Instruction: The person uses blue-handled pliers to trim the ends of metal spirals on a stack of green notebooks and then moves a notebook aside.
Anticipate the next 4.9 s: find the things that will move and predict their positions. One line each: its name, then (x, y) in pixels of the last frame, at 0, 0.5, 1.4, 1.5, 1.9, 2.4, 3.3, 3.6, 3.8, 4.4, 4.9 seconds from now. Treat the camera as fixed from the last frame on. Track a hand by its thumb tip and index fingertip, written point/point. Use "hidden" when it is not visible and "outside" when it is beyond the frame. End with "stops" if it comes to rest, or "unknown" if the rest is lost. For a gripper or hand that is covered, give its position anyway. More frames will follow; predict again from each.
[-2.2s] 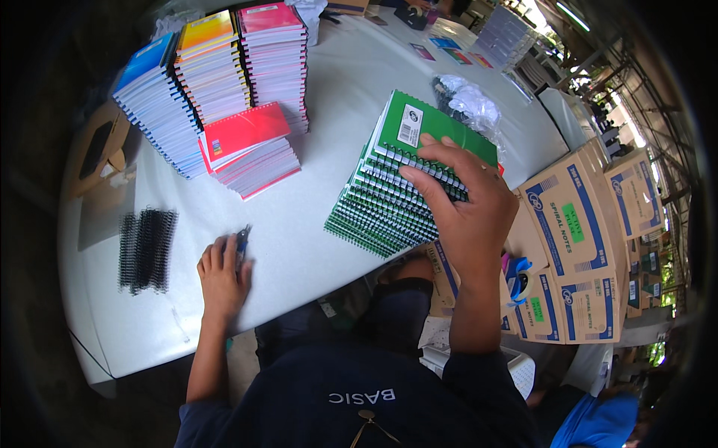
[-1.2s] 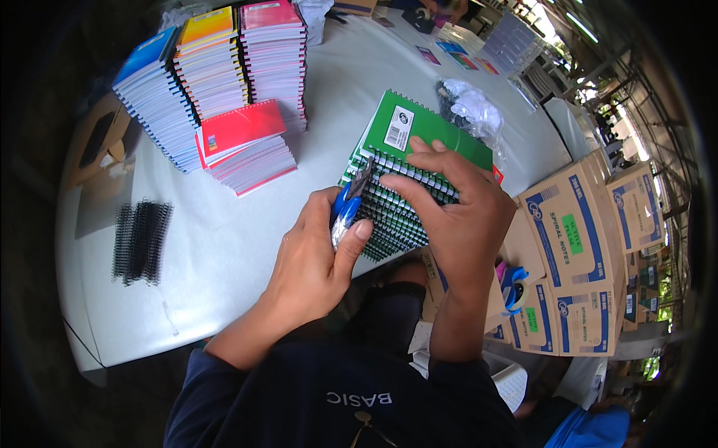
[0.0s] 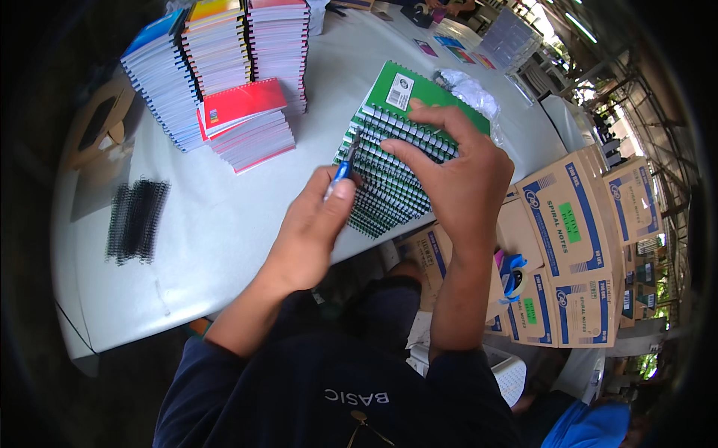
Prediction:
blue-handled pliers: (344, 169) (340, 172) (323, 199) (329, 196) (325, 197) (321, 203) (324, 195) (319, 210) (318, 210) (328, 196) (323, 195)
stack of green spiral notebooks: (402, 150) (402, 151) (405, 156) (407, 158) (405, 156) (404, 158) (402, 160) (399, 159) (396, 157) (388, 164) (381, 172)
left hand: (340, 178)/(363, 185) (327, 176)/(356, 187) (296, 181)/(357, 198) (315, 185)/(350, 195) (304, 178)/(359, 197) (294, 185)/(350, 200) (326, 200)/(340, 200) (298, 189)/(353, 203) (303, 189)/(346, 204) (328, 203)/(342, 204) (327, 201)/(328, 203)
right hand: (394, 145)/(419, 113) (396, 150)/(419, 113) (388, 160)/(415, 112) (391, 159)/(417, 112) (390, 158)/(417, 111) (387, 158)/(415, 111) (394, 158)/(421, 115) (393, 157)/(418, 113) (395, 155)/(418, 112) (397, 155)/(418, 110) (390, 153)/(415, 107)

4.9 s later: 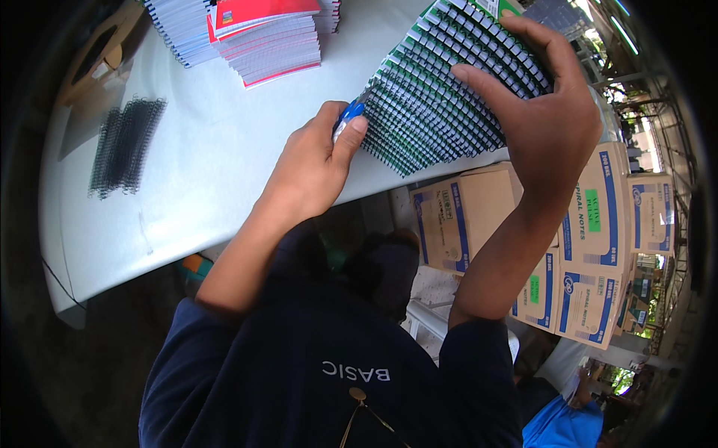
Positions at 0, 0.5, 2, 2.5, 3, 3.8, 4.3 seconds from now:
blue-handled pliers: (353, 112) (363, 113) (351, 116) (345, 125) (339, 143) (344, 123) (336, 140)
left hand: (359, 117)/(356, 124) (361, 120)/(364, 124) (327, 110)/(372, 138) (355, 129)/(338, 138) (336, 120)/(360, 143) (343, 126)/(345, 136) (322, 116)/(366, 143)
right hand: (462, 65)/(502, 20) (487, 75)/(521, 35) (465, 70)/(506, 25) (464, 68)/(507, 26) (474, 69)/(509, 27) (469, 64)/(509, 25) (469, 66)/(511, 25)

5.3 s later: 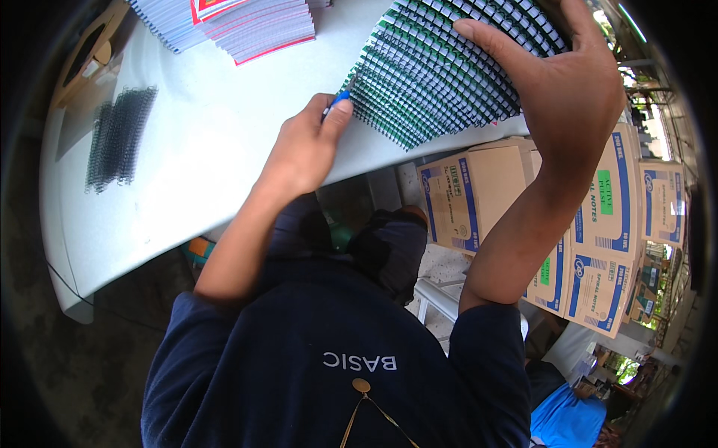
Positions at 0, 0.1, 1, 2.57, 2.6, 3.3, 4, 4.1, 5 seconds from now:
blue-handled pliers: (342, 99) (342, 99) (325, 116) (336, 104) (336, 103) (323, 131) (324, 128) (329, 109) (315, 133)
stack of green spiral notebooks: (444, 60) (445, 60) (442, 61) (440, 62) (441, 62) (435, 63) (432, 67) stops
left hand: (339, 97)/(345, 113) (342, 101)/(342, 112) (316, 93)/(351, 116) (338, 107)/(328, 118) (336, 107)/(329, 120) (328, 109)/(330, 128) (320, 108)/(331, 131) (327, 112)/(312, 129) (307, 107)/(344, 136)
right hand: (471, 24)/outside (472, 24)/outside (475, 26)/outside (476, 21)/outside (476, 22)/outside (478, 25)/outside (479, 21)/outside (479, 22)/outside (483, 17)/outside

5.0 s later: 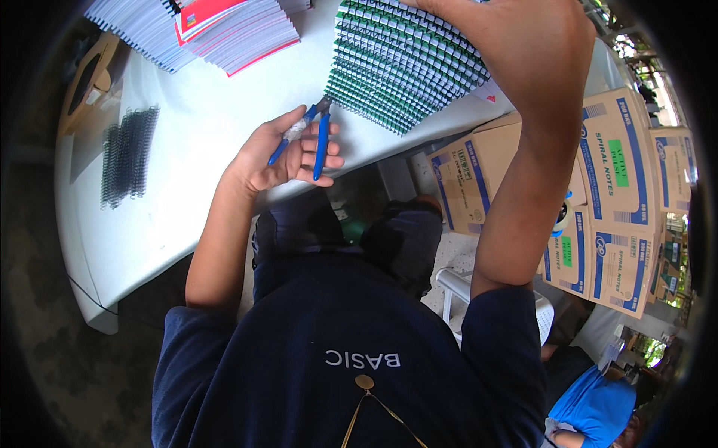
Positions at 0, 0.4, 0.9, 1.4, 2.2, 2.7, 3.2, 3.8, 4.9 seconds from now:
blue-handled pliers: (310, 130) (316, 115) (308, 127) (308, 127) (300, 133) (248, 94) hidden hidden (235, 109)
stack of green spiral notebooks: (403, 52) (402, 54) (399, 53) (400, 52) (385, 50) (380, 12) stops
left hand: (299, 106)/(338, 130) (313, 107)/(313, 133) (298, 104)/(331, 131) (298, 102)/(331, 132) (309, 112)/(304, 138) (251, 97)/(238, 73) (328, 107)/(326, 61) (333, 109)/(325, 71) (338, 109)/(338, 78)
right hand: outside outside outside outside outside outside (422, 199)/(448, 186) (386, 211)/(404, 206) (414, 172)/(426, 165)

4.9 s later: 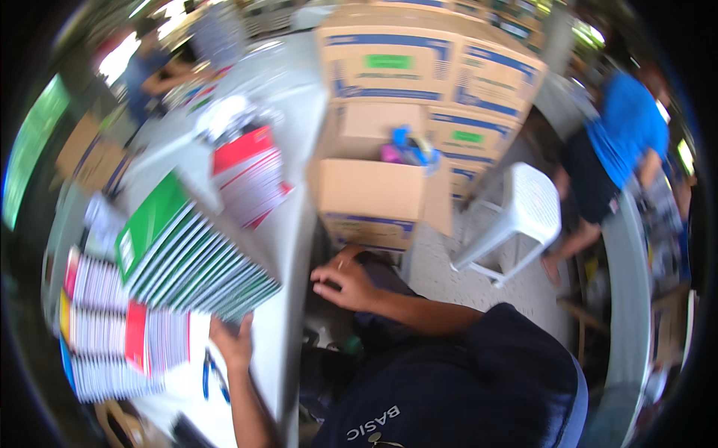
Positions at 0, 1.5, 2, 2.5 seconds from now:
stack of green spiral notebooks: (188, 258) (174, 233) (148, 221) (134, 223)
left hand: (249, 315)/(228, 302) (225, 310)/(201, 303) (229, 308)/(206, 301) (232, 308)/(206, 300)
right hand: (317, 288)/(315, 277) (243, 282)/(231, 233) (207, 267)/(205, 230) (190, 262)/(184, 236)

